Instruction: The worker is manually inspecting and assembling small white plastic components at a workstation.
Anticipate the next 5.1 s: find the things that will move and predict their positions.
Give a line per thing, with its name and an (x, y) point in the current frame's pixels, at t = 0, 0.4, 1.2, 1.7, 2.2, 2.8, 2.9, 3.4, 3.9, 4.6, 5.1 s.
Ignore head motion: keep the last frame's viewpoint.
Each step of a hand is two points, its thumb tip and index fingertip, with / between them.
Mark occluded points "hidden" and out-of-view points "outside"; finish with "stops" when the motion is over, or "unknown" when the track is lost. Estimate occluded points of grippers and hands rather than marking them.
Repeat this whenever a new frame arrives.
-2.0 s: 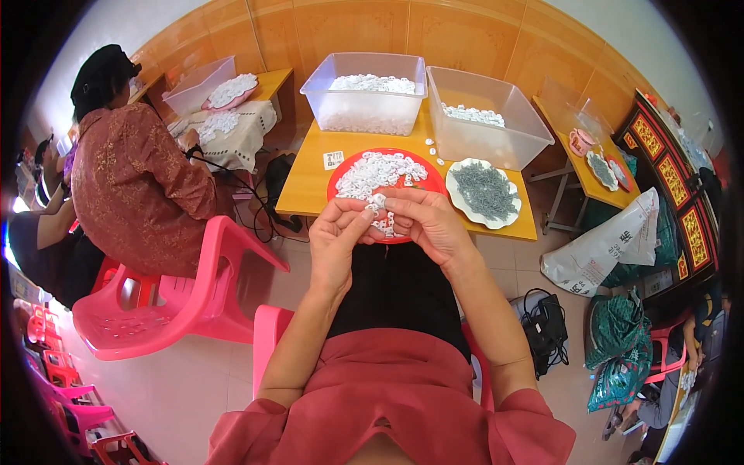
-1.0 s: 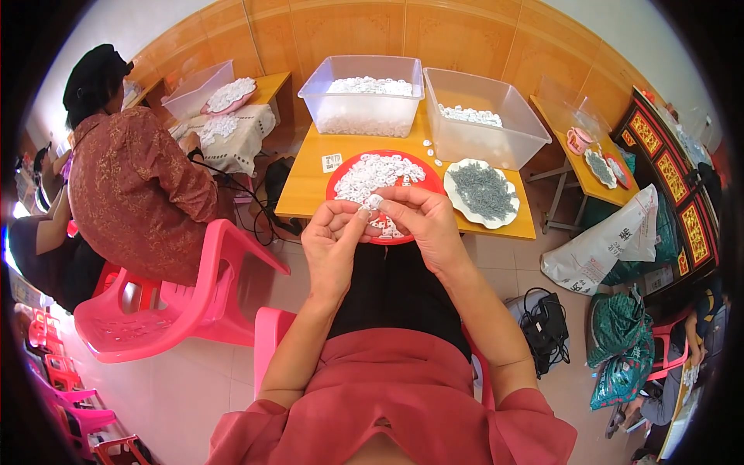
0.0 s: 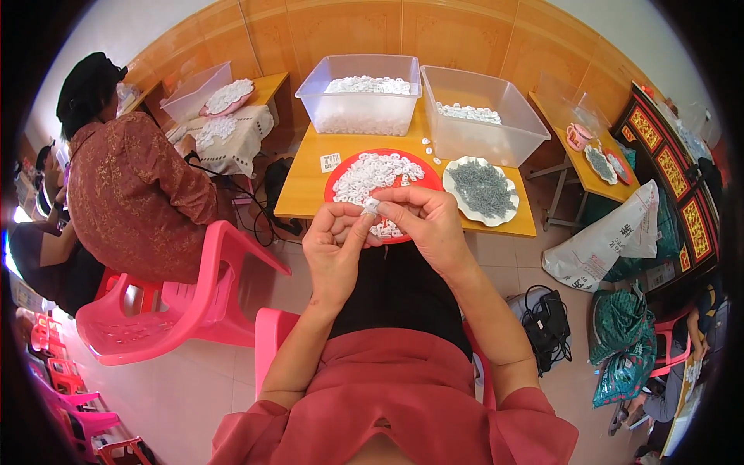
white plastic cord-lock component: (371, 206) (372, 208) (370, 223) (365, 221) (372, 236) (370, 238) (375, 236) (371, 236) (375, 245) (371, 238) (355, 236)
left hand: (370, 227)/(362, 221) (369, 227)/(364, 216) (373, 237)/(382, 219) (363, 235)/(374, 216) (383, 254)/(381, 226) (379, 254)/(381, 230) (380, 253)/(382, 229) (366, 248)/(378, 228) (361, 254)/(384, 232) (359, 248)/(380, 225) (350, 253)/(363, 231)
right hand: (387, 217)/(380, 208) (387, 220)/(381, 211) (386, 229)/(407, 215) (384, 226)/(380, 243) (388, 240)/(380, 261) (386, 248)/(383, 266) (388, 248)/(386, 266) (380, 262)/(387, 257) (378, 264)/(394, 260) (375, 261)/(391, 255) (361, 259)/(363, 253)

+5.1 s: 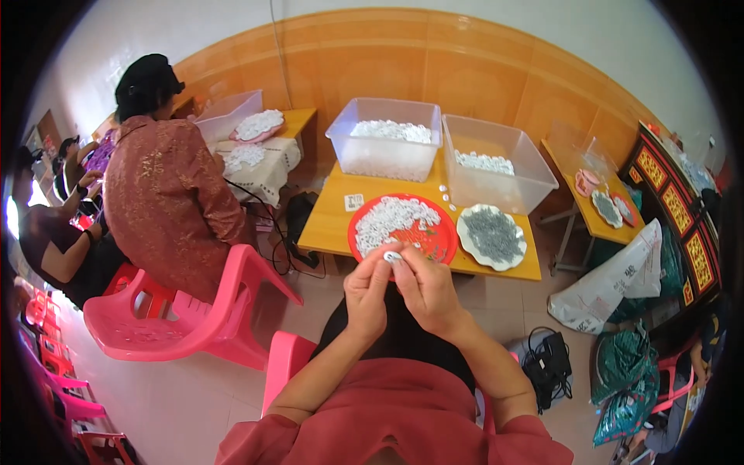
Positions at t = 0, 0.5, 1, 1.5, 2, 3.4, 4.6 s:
white plastic cord-lock component: (393, 257) (377, 266) (379, 272) hidden hidden hidden hidden
left hand: (387, 271)/(398, 255) (389, 284)/(393, 264) (388, 288)/(396, 269) (364, 260)/(389, 260) (383, 279)/(402, 306) (392, 299)/(413, 269) (422, 332)/(434, 294)
right hand: (399, 273)/(399, 271) (393, 275)/(375, 281) (397, 283)/(376, 284) (498, 222)/(473, 234) (448, 234)/(428, 242) (395, 328)/(407, 326) (391, 315)/(385, 314)

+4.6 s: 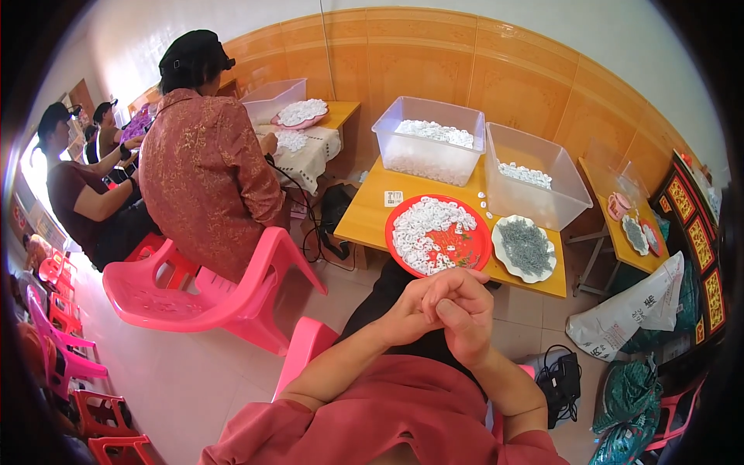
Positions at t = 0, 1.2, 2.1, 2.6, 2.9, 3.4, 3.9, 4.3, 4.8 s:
left hand: (464, 328)/(478, 293) (419, 279)/(418, 244) (464, 307)/(466, 327) unknown
right hand: (440, 309)/(434, 307) (537, 239)/(517, 268) (443, 271)/(427, 290) (470, 256)/(474, 252) (462, 257)/(469, 252) (455, 258)/(452, 260) (488, 262)/(489, 260) (482, 264)/(483, 265) (482, 262)/(484, 264)

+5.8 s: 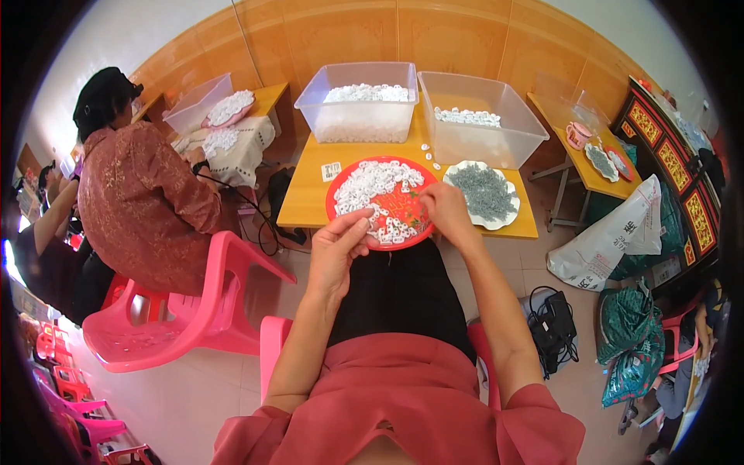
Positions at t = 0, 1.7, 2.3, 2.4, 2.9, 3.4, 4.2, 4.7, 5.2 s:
small white plastic plunger insert: hidden hidden hidden hidden hidden hidden hidden (327, 195) (345, 200)
left hand: (366, 231)/(371, 221) (363, 232)/(365, 219) (364, 236)/(365, 215) (366, 234)/(366, 215) (369, 231)/(369, 214) (370, 238)/(364, 216) (357, 221)/(347, 202) (323, 206)/(321, 196) (339, 211)/(342, 199)
right hand: (428, 207)/(429, 206) (389, 224)/(382, 220) (389, 230)/(381, 210) (388, 230)/(381, 210) (387, 227)/(381, 209) (383, 232)/(399, 220) (391, 216)/(389, 205) (366, 213)/(368, 211) (364, 212)/(361, 209)

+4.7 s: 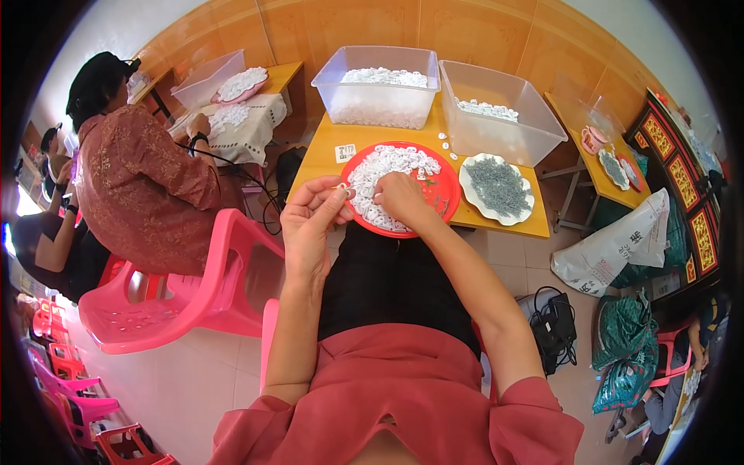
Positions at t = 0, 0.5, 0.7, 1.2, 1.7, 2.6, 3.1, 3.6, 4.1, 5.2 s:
white plastic cord-lock housing: hidden hidden (389, 206) (398, 205) (404, 211) (401, 216) (402, 219) (404, 224) (396, 223) (397, 235)
small white plastic plunger insert: (346, 189) (367, 197) (375, 200) (380, 207) (383, 213) (390, 216) hidden hidden hidden hidden
left hand: (341, 201)/(339, 189) (359, 209)/(364, 195) (367, 214)/(372, 200) (375, 223)/(376, 201) (383, 232)/(375, 208) (392, 236)/(381, 213) (397, 239)/(393, 227) (400, 239)/(403, 212) (398, 240)/(410, 223) (384, 245)/(410, 221)
right hand: (382, 205)/(384, 202) (385, 209)/(382, 205) (396, 218)/(385, 208) (411, 217)/(398, 204) (417, 226)/(403, 210) (414, 233)/(405, 217) (417, 234)/(407, 218) (423, 234)/(422, 200) (417, 233)/(419, 214) (398, 258)/(415, 251)

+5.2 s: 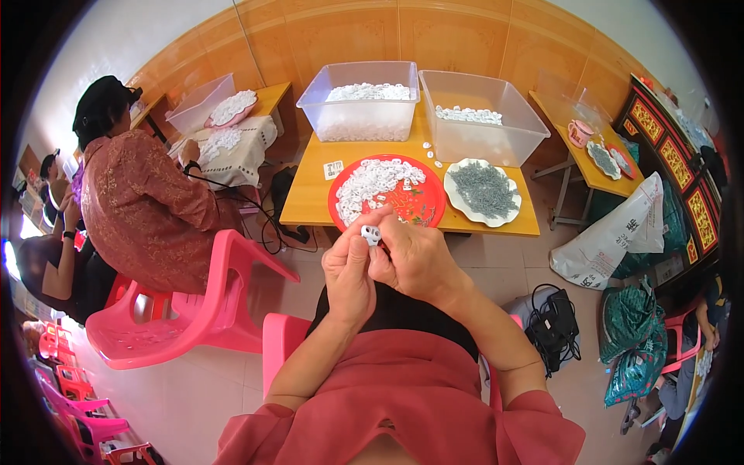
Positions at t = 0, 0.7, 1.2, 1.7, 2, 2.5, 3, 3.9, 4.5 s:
white plastic cord-lock housing: (371, 235) (365, 227) (364, 222) (357, 227) (362, 241) hidden hidden hidden hidden
left hand: (359, 244)/(382, 223) (350, 236)/(373, 220) (350, 232)/(373, 216) (366, 244)/(373, 221) (361, 246)/(371, 222) (322, 221)/(349, 216) (337, 223)/(358, 220) (330, 211)/(342, 211) (367, 230)/(362, 225)
right hand: (373, 255)/(387, 248) (366, 252)/(379, 239) (368, 242)/(378, 238) (376, 238)/(370, 261) (377, 249)/(375, 272) (443, 191)/(430, 224) (474, 464)/(462, 437) (503, 443)/(499, 443) (475, 425)/(500, 424)

